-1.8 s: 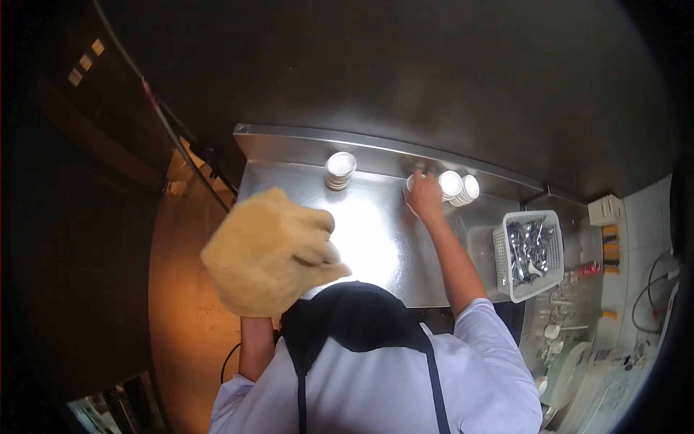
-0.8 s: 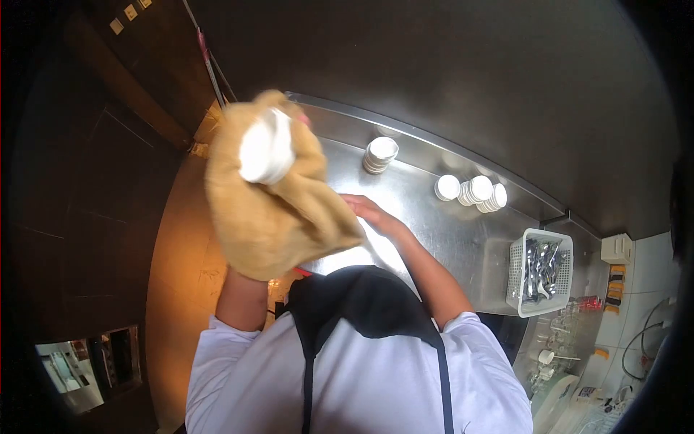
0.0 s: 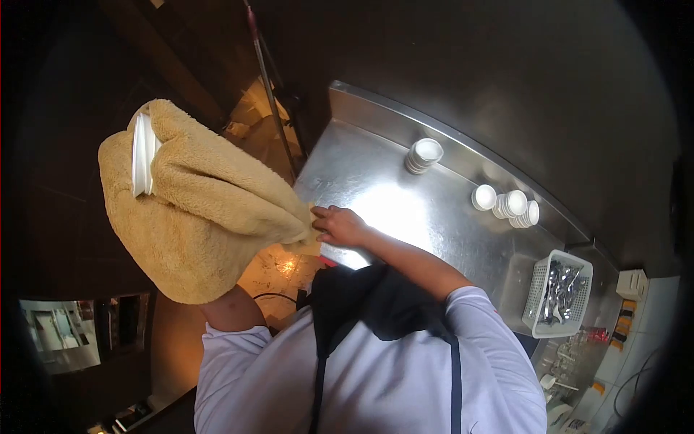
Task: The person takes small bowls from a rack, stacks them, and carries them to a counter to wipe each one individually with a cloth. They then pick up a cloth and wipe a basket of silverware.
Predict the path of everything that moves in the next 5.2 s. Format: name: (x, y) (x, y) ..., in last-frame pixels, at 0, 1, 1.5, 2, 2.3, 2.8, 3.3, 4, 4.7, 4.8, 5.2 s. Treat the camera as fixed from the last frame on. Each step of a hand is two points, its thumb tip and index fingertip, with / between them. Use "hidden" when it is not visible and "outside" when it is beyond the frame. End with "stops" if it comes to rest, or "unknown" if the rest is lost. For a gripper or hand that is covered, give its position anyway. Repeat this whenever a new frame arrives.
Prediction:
tan cloth: (195, 206) (358, 231) (360, 230) (364, 223) (371, 229) (379, 238) (410, 257) (408, 244) (387, 208) (382, 207) (376, 213)
small white bowl: (146, 153) (263, 182) (379, 213) (391, 201) (396, 197) (408, 212) (437, 238) (435, 218) (433, 156) (428, 149) (428, 148)
left hand: (181, 232)/(183, 227) (398, 222)/(389, 183) (394, 219)/(377, 175) (395, 232)/(377, 190) (407, 233)/(389, 190) (422, 234)/(406, 189) (444, 264)/(451, 223) (433, 233)/(428, 215) (408, 192)/(401, 164) (407, 186)/(393, 163) (394, 187)/(383, 166)
right hand: (324, 240)/(318, 222) (386, 220)/(392, 204) (406, 191)/(413, 181) (394, 211)/(399, 203) (392, 215)/(387, 219) (411, 219)/(413, 225) (447, 234)/(448, 224) (445, 225)/(439, 209) (438, 158)/(437, 168) (435, 150)/(437, 164) (442, 170)/(435, 174)

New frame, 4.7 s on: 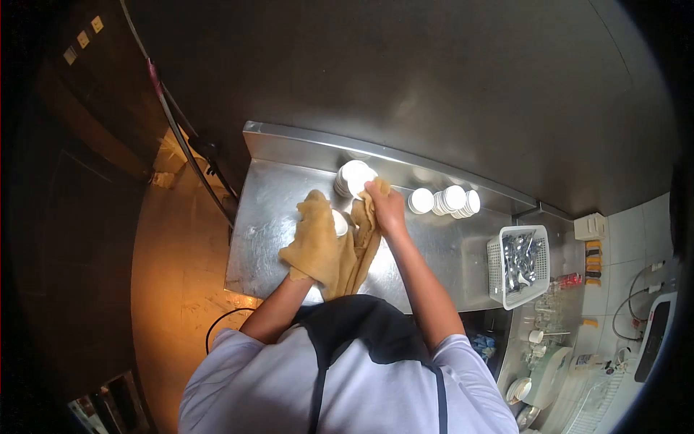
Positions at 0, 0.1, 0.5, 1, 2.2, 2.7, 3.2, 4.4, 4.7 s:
tan cloth: (329, 247) (323, 246) (320, 255) (311, 269) (328, 280) (334, 269) (339, 271) (350, 263) (359, 263)
small white bowl: (337, 224) (333, 223) (324, 223) hidden (356, 172) stops
small white bowl: hidden hidden hidden hidden (341, 270) (351, 259) (359, 251) (397, 198) (397, 198)
left hand: (345, 228)/(331, 202) (343, 223)/(323, 202) (330, 227)/(315, 209) (334, 251)/(323, 230) (346, 265)/(344, 244) (341, 256)/(338, 240) (345, 248)/(338, 235) (345, 239)/(350, 232) (347, 243)/(355, 232)
right hand: (367, 183)/(368, 191) (363, 175)/(367, 186) (374, 195)/(368, 198) (332, 261)/(335, 258) (378, 253)/(375, 235) (365, 243)/(357, 235) (363, 260)/(355, 244) (363, 250)/(366, 235) (375, 236)/(375, 225)

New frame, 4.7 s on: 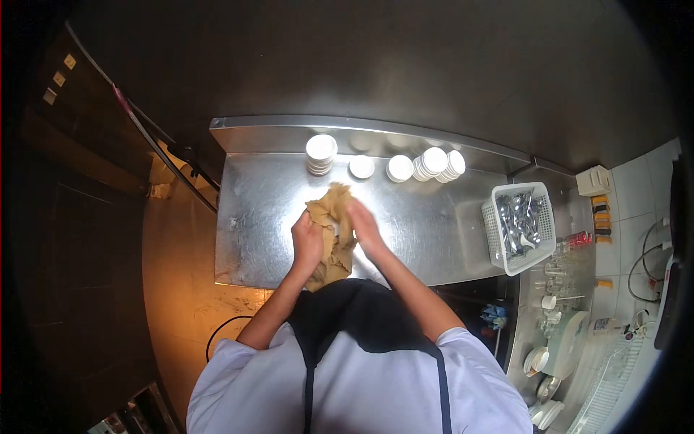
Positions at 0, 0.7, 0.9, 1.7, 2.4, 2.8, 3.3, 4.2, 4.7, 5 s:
tan cloth: (332, 239) (323, 239) (302, 228) (344, 245) (354, 254) (339, 244) (320, 259) (332, 248) (339, 250) (342, 249)
small white bowl: (334, 228) (363, 165) (363, 165) (363, 165) (363, 165) (363, 165) (363, 165) (363, 165) hidden hidden
small white bowl: (400, 167) (400, 167) (400, 167) (402, 167) (410, 167) (375, 208) (340, 242) (372, 223) (387, 171) (387, 171)
left hand: (317, 220)/(324, 207) (275, 206)/(284, 202) (225, 215)/(248, 198) (362, 232)/(353, 220) (364, 242)/(356, 241) (367, 222)/(357, 217) (341, 229)/(321, 214) (347, 233)/(330, 218) (347, 236)/(331, 222) (354, 232)/(337, 216)
right hand: (342, 209)/(343, 198) (372, 178)/(362, 182) (380, 200)/(369, 202) (406, 180)/(408, 176) (403, 178)/(406, 175) (374, 219)/(374, 201) (351, 250)/(344, 240) (352, 215)/(353, 209) (376, 175)/(372, 171) (386, 178)/(391, 161)

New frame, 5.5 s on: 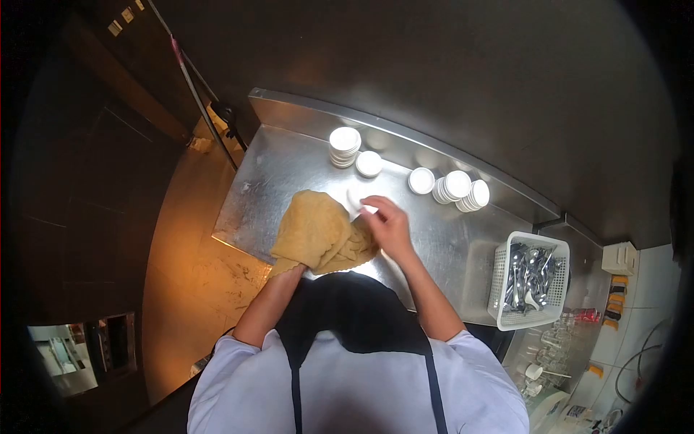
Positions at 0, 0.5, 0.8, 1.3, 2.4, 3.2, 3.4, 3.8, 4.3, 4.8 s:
tan cloth: (320, 233) (307, 238) (314, 233) (316, 241) (311, 217) (319, 226) (322, 227) (323, 229) (304, 240) (303, 240)
small white bowl: (361, 200) (299, 221) hidden hidden hidden hidden hidden hidden hidden hidden
small white bowl: (422, 180) (422, 180) (422, 180) (422, 180) (421, 178) (418, 180) (417, 178) (300, 217) hidden hidden
left hand: (342, 227)/(335, 206) (315, 222)/(301, 203) (351, 235)/(333, 211) (351, 236)/(335, 213) (323, 215)/(313, 192) (337, 228)/(329, 211) (336, 230)/(327, 213) (330, 228)/(310, 196) (312, 207)/(323, 192) (318, 213)/(319, 198)
right hand: (365, 211)/(367, 203) (351, 243)/(346, 224) (330, 228)/(329, 217) (339, 210)/(345, 199) (416, 191)/(420, 189) (412, 188)/(426, 175) (407, 184)/(425, 170) (359, 222)/(362, 196) (321, 223)/(317, 214) (317, 217)/(321, 211)

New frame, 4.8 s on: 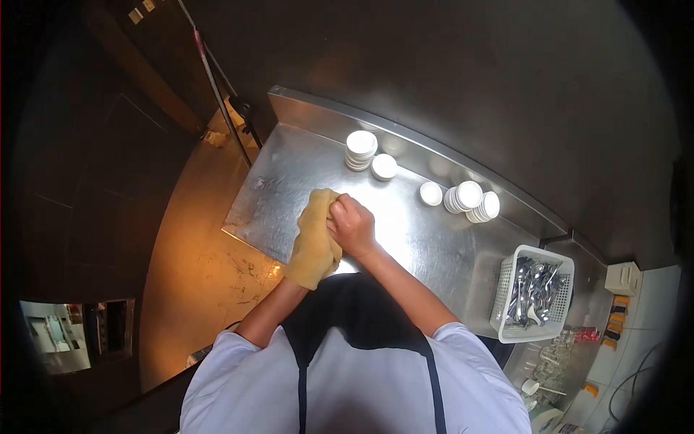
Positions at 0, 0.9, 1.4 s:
tan cloth: (314, 239) (330, 236) (333, 235)
left hand: (332, 213)/(334, 199) (332, 213)/(330, 215) (340, 218)/(332, 210)
right hand: (330, 217)/(335, 211) (396, 177)/(392, 180) (425, 207)/(427, 207)

